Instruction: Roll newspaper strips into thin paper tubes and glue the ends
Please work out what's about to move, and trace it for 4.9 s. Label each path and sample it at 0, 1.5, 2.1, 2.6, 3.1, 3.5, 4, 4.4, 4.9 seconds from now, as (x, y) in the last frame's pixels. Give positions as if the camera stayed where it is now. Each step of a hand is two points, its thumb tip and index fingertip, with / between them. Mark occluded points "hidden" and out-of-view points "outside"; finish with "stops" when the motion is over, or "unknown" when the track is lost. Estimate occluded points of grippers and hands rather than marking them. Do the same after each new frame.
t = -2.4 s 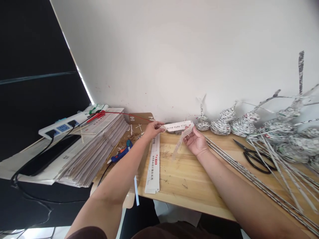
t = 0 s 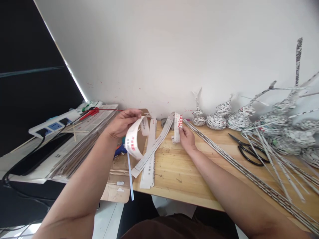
newspaper strip with large red headline: (169, 121) (167, 126) (167, 127) (167, 128) (167, 128) (167, 128) (166, 129) (166, 129) (166, 149)
newspaper strip with small red logo: (132, 138) (141, 149) (143, 146) (143, 147) (145, 146) (144, 146) (145, 147) (146, 149) (144, 153)
left hand: (139, 120)/(140, 114) (143, 138)/(150, 137) (151, 136)/(155, 137) (153, 131)/(152, 126) (148, 132)/(148, 127) (151, 132)/(151, 129) (147, 143)/(144, 135) (143, 154)/(143, 148) (156, 145)/(162, 134)
right hand: (180, 128)/(177, 131) (176, 131)/(174, 135) (175, 131)/(174, 135) (175, 131)/(173, 134) (175, 132)/(173, 134) (175, 131)/(174, 135) (175, 132)/(174, 135) (174, 131)/(173, 135) (168, 145)/(169, 153)

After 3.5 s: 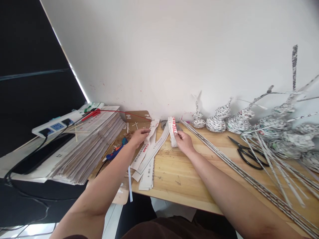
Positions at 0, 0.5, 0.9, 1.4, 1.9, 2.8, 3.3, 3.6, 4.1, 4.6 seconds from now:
newspaper strip with large red headline: (166, 129) (166, 130) (166, 131) (166, 150) (182, 151) (178, 184) (167, 173) (166, 170) (165, 172) (162, 172)
newspaper strip with small red logo: (144, 147) (144, 148) (146, 151) (144, 154) stops
gray cloth: (164, 124) (164, 124) (164, 124) (164, 124) (164, 124) (164, 124) (164, 124) (164, 124) (164, 124) (173, 127)
left hand: (151, 133)/(151, 131) (147, 144)/(144, 136) (143, 155)/(143, 149) (155, 147)/(161, 135) (181, 182)/(183, 174) outside/(182, 238) unknown
right hand: (175, 133)/(173, 137) (174, 133)/(173, 137) (174, 133)/(173, 137) (168, 147)/(168, 154) (176, 131)/(171, 129) (176, 132)/(175, 133) (174, 135)/(173, 135) (173, 136)/(171, 136) (171, 138)/(169, 139) (169, 146)/(167, 147)

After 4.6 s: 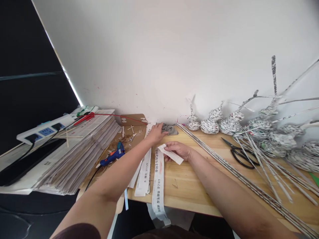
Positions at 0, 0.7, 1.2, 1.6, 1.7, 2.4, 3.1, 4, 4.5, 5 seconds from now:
newspaper strip with large red headline: (159, 176) (162, 174) (161, 174) (161, 173) (161, 172) (165, 169) (163, 171) (164, 173) (154, 172) (153, 176)
gray cloth: (169, 129) (172, 131) (171, 133) (164, 122) (159, 119) (160, 119) (170, 129) (166, 133) stops
left hand: (167, 131)/(163, 123) (174, 130)/(169, 133) (170, 130)/(168, 133) (161, 118)/(161, 122) (156, 114)/(157, 117) (155, 110)/(157, 113) (170, 119)/(169, 126) (166, 149)/(173, 139) (153, 131)/(153, 128) (152, 129)/(156, 131)
right hand: (165, 149)/(164, 150) (165, 146)/(164, 148) (165, 146)/(164, 147) (165, 146)/(164, 147) (166, 145)/(164, 146) (180, 130)/(181, 131) (172, 137)/(173, 138) (172, 145)/(170, 147) (172, 133)/(169, 138) (169, 140)/(171, 132)

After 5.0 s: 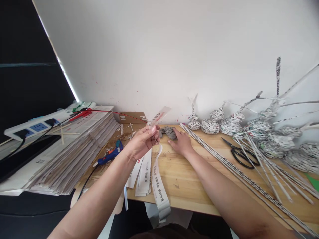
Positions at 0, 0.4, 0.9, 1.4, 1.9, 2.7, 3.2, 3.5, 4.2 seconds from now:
newspaper strip with large red headline: (157, 176) (163, 178) (161, 169) (157, 167) (157, 167) (163, 171) (162, 173) (161, 173) (159, 174)
gray cloth: (169, 133) (172, 137) (174, 140) (174, 140) (175, 141) (161, 135) stops
left hand: (155, 127)/(159, 129) (168, 143)/(173, 144) (165, 131)/(172, 137) (167, 139)/(170, 138) (168, 141)/(172, 140) (169, 142)/(171, 141) (168, 141)/(171, 145) (168, 139)/(172, 144) (168, 140)/(171, 141)
right hand: (170, 139)/(172, 130) (173, 135)/(175, 141) (182, 130)/(183, 129) (181, 131)/(181, 129) (178, 131)/(178, 131) (169, 134)/(170, 140) (169, 136)/(169, 140) (170, 135)/(170, 140) (171, 133)/(167, 135)

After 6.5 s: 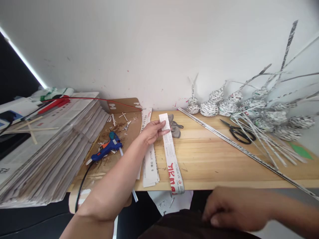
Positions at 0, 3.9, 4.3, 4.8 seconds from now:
gray cloth: (174, 127) (167, 115) stops
left hand: (166, 123)/(167, 123) (169, 124)/(172, 125) (168, 123)/(172, 124) (172, 124)/(175, 125)
right hand: (209, 212)/(205, 220) (166, 116)/(170, 116) (173, 121)/(172, 121) (173, 123)/(170, 127)

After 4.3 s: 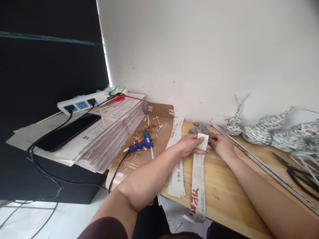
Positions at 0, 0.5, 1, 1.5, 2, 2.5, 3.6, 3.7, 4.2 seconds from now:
left hand: (205, 139)/(209, 141) (210, 140)/(212, 143) (212, 143)/(211, 145) (213, 143)/(213, 148) (213, 143)/(212, 149) (214, 145)/(212, 149) (216, 146)/(213, 150) (215, 146)/(213, 150) (213, 144)/(212, 148)
right hand: (208, 137)/(206, 137) (211, 140)/(205, 143) (208, 143)/(204, 148) (211, 140)/(206, 145) (210, 140)/(208, 145) (211, 139)/(210, 146) (210, 141)/(209, 145) (210, 141)/(211, 146) (214, 143)/(207, 145)

